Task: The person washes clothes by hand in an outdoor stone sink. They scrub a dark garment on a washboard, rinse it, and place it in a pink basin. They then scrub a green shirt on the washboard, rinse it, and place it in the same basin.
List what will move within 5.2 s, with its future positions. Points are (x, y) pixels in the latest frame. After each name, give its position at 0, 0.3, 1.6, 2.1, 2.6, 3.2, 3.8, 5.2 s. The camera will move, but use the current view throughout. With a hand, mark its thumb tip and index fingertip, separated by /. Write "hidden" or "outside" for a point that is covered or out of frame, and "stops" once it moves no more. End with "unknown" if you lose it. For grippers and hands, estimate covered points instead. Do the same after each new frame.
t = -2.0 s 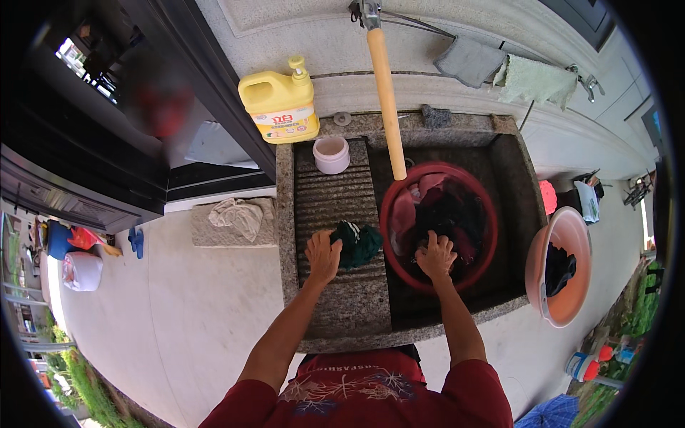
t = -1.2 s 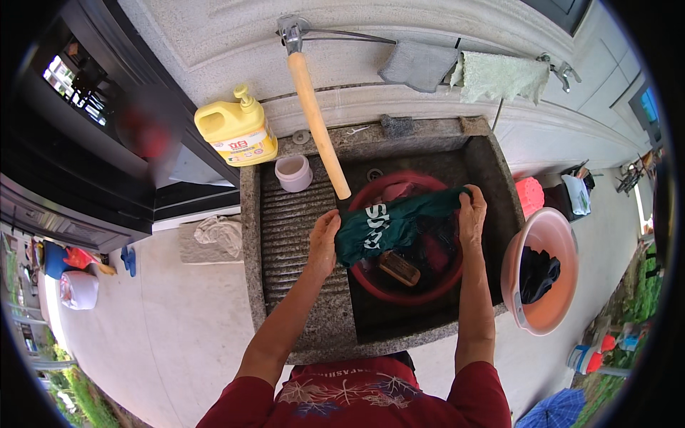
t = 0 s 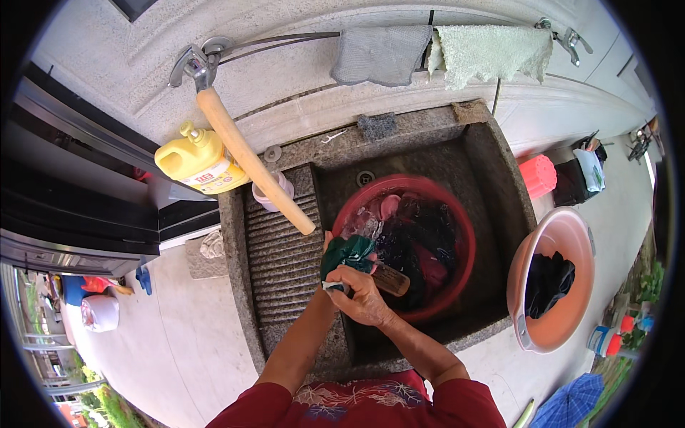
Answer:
green shirt with white lettering: (348, 257) (349, 253) (380, 234) (380, 241) (357, 241) (375, 252) (374, 230) (393, 267)
left hand: (334, 236)/(359, 234) (330, 251)/(349, 252) (354, 236)/(347, 228) (359, 240)/(357, 237) (345, 245)/(364, 244) (362, 244)/(375, 244) (376, 259)/(364, 241) (360, 281)/(356, 272)
right hand: (331, 290)/(330, 282) (313, 272)/(327, 273) (406, 219)/(414, 204) (390, 225)/(393, 213) (334, 252)/(345, 245) (392, 225)/(397, 226) (390, 240)/(398, 223) (436, 292)/(441, 277)

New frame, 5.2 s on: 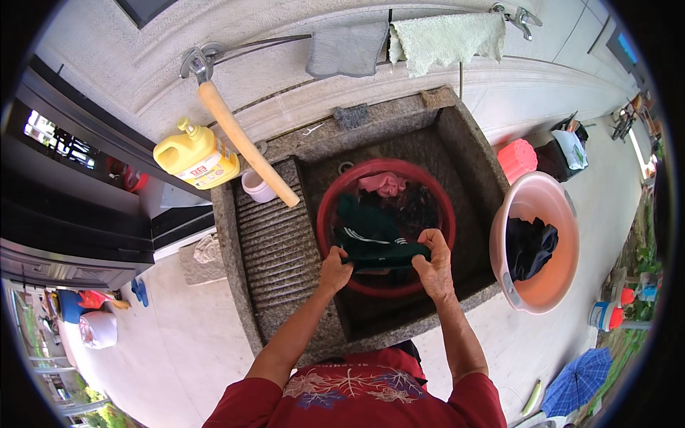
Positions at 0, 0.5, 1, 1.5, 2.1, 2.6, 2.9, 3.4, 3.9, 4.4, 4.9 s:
green shirt with white lettering: (377, 241) (386, 213) (372, 236) (389, 210) (372, 225) (325, 245) (300, 260) (309, 265) (297, 278) stops
left hand: (348, 261)/(344, 253) (348, 213)/(344, 194) (363, 244)/(357, 225) (346, 240)/(354, 220) (353, 259)/(347, 241) (312, 239)/(320, 220) (275, 282)/(270, 264) (308, 302)/(292, 279) (312, 304)/(294, 279) stops
right hand: (419, 256)/(422, 242) (441, 192)/(442, 183) (379, 222)/(383, 214) (423, 181)/(420, 183) (344, 254)/(340, 238) (359, 239)/(360, 221) (336, 220)/(332, 204) (284, 294)/(288, 286) (287, 284)/(293, 284) stops

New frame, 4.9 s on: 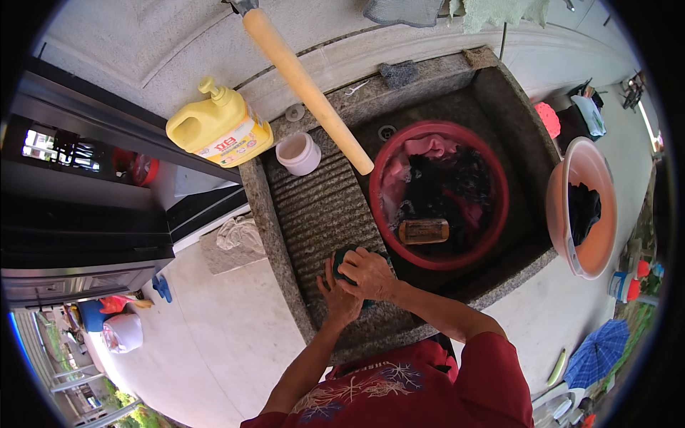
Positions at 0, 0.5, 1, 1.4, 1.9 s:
right hand: (341, 267)/(346, 263) (340, 264)/(341, 257) (342, 260)/(352, 256) (330, 212)/(333, 208) (329, 212)/(335, 202)

